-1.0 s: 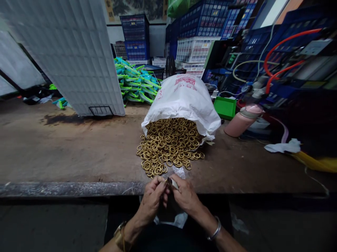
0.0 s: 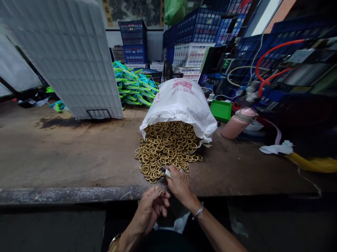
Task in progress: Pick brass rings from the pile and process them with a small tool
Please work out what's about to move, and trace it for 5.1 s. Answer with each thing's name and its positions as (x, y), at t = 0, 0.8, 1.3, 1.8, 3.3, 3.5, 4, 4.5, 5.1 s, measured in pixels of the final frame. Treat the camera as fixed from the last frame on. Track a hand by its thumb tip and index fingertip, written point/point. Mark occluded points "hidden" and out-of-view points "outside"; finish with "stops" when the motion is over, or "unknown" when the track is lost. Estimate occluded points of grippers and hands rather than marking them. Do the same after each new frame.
small white-handled cutting tool: (167, 172) (176, 171) (171, 168) (170, 177) (166, 184) (166, 183) (171, 177) (166, 170) (175, 177)
brass ring: (162, 193) (151, 184) hidden hidden hidden hidden hidden (153, 197) hidden
left hand: (161, 189)/(165, 194) (155, 172)/(154, 170) (161, 181)/(161, 183) unknown
right hand: (169, 174)/(167, 172) (180, 173)/(176, 172) (173, 170)/(172, 170) (171, 178)/(168, 177) (170, 188)/(164, 187) (172, 188)/(164, 184) (175, 182)/(169, 178) (172, 173)/(168, 170) (166, 181)/(171, 186)

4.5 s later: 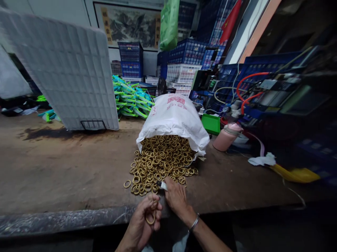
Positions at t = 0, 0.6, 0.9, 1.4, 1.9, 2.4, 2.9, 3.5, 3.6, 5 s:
small white-handled cutting tool: (163, 185) (173, 193) (171, 192) (171, 190) (164, 200) (170, 190) (165, 165) (174, 176) (172, 179) (163, 191)
brass ring: hidden (163, 199) (163, 197) (162, 199) (158, 200) (163, 205) (154, 202) hidden hidden hidden
brass ring: hidden hidden hidden hidden hidden hidden hidden (162, 176) (159, 179) (157, 190)
left hand: (154, 199)/(156, 200) (162, 198)/(162, 200) (163, 198)/(162, 203) (161, 199)/(161, 206) (161, 198)/(158, 204) (161, 207)/(160, 214) (154, 199)/(156, 196) (156, 185)/(156, 183) (157, 185)/(157, 183) (157, 186)/(156, 192)
right hand: (170, 188)/(165, 185) (164, 198)/(169, 204) (163, 193)/(167, 200) (163, 190)/(165, 199) (169, 207)/(162, 205) (174, 194)/(169, 190) (167, 167)/(169, 166) (163, 173)/(162, 177) (162, 176)/(160, 179) (165, 193)/(161, 194)

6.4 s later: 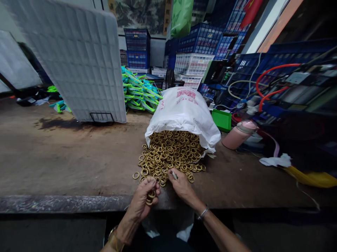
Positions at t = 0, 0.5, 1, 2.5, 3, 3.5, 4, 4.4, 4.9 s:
small white-handled cutting tool: (174, 175) (175, 178) (175, 178) (169, 174) (169, 174) (172, 184) (177, 180) (177, 181) (178, 186)
brass ring: hidden hidden hidden hidden hidden hidden (165, 183) (166, 184) (168, 189)
handful of brass rings: (151, 197) hidden hidden (154, 198) (151, 194) (152, 193) (154, 192) (155, 191) hidden
left hand: (156, 180)/(155, 183) (165, 179)/(164, 185) (165, 182)/(164, 190) (159, 181)/(159, 188) (155, 179)/(156, 183) unknown
right hand: (168, 173)/(168, 179) (167, 176)/(169, 184) (166, 178)/(168, 183) (170, 176)/(169, 174) (172, 177)/(167, 175) (163, 182)/(167, 187) (166, 177)/(169, 186) (168, 181)/(171, 186) (169, 184)/(172, 191)

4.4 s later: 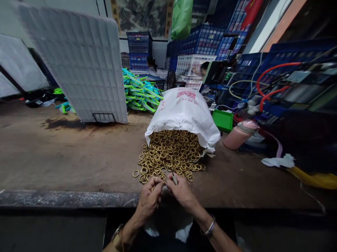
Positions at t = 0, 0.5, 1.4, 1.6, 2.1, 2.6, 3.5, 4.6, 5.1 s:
small white-handled cutting tool: (175, 179) (176, 184) (172, 191) (171, 193) (170, 187) (165, 169) (173, 184) (167, 193) (167, 188)
brass ring: (164, 182) (166, 186) (167, 192) (165, 192) (166, 196) hidden hidden hidden hidden
brass ring: hidden hidden hidden hidden hidden hidden (162, 183) (162, 193) (164, 196)
handful of brass rings: (153, 188) hidden hidden hidden hidden (151, 205) (152, 190) (154, 197) (154, 202)
left hand: (163, 183)/(163, 185) (164, 186)/(164, 192) (165, 192)/(163, 198) (165, 191)/(163, 197) (165, 197)/(163, 202) (155, 190)/(157, 192) (160, 184)/(161, 185) (165, 191)/(162, 198) (166, 199)/(165, 207)
right hand: (166, 179)/(170, 184) (167, 182)/(170, 188) (175, 197)/(169, 197) (176, 199)/(167, 196) (177, 193)/(170, 188) (166, 170)/(166, 170) (165, 183)/(167, 185) (172, 200)/(165, 196) (176, 194)/(169, 188)

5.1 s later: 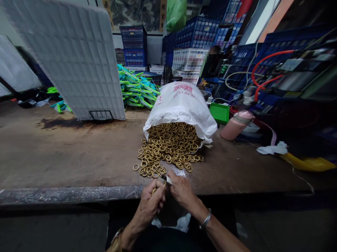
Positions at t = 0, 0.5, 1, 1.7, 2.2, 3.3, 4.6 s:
small white-handled cutting tool: (167, 179) (167, 167) (166, 164) (175, 167) (176, 164) (174, 164) (168, 174)
left hand: (166, 188)/(165, 195) (166, 203)/(165, 203) (168, 205)/(170, 213) (167, 168)/(166, 169) (165, 168)/(167, 170) (162, 166)/(160, 167) (163, 170)/(162, 174)
right hand: (176, 184)/(169, 179) (165, 168)/(165, 167) (164, 165)/(165, 169) (170, 165)/(169, 167) (170, 162)/(169, 166) (166, 164)/(166, 169) (173, 178)/(166, 176)

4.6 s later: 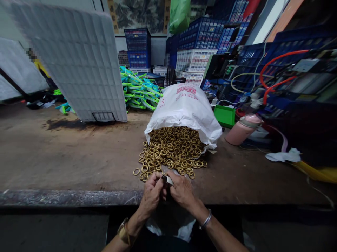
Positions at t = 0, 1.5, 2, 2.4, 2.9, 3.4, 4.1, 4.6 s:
brass ring: (164, 178) hidden (160, 183) (161, 186) hidden hidden hidden (149, 194)
brass ring: hidden (160, 177) (160, 175) (160, 176) (161, 180) (160, 181) (151, 187) (151, 187)
left hand: (164, 177)/(163, 181) (157, 175)/(158, 180) (159, 177)/(159, 181) (160, 178)/(160, 182) (159, 180)/(160, 184) (161, 180)/(160, 184) (151, 180)/(153, 185) (152, 183)/(154, 181)
right hand: (174, 185)/(167, 182) (161, 175)/(162, 179) (163, 176)/(162, 179) (161, 175)/(163, 181) (163, 176)/(162, 180) (170, 188)/(165, 188) (173, 177)/(170, 176) (169, 177)/(167, 178)

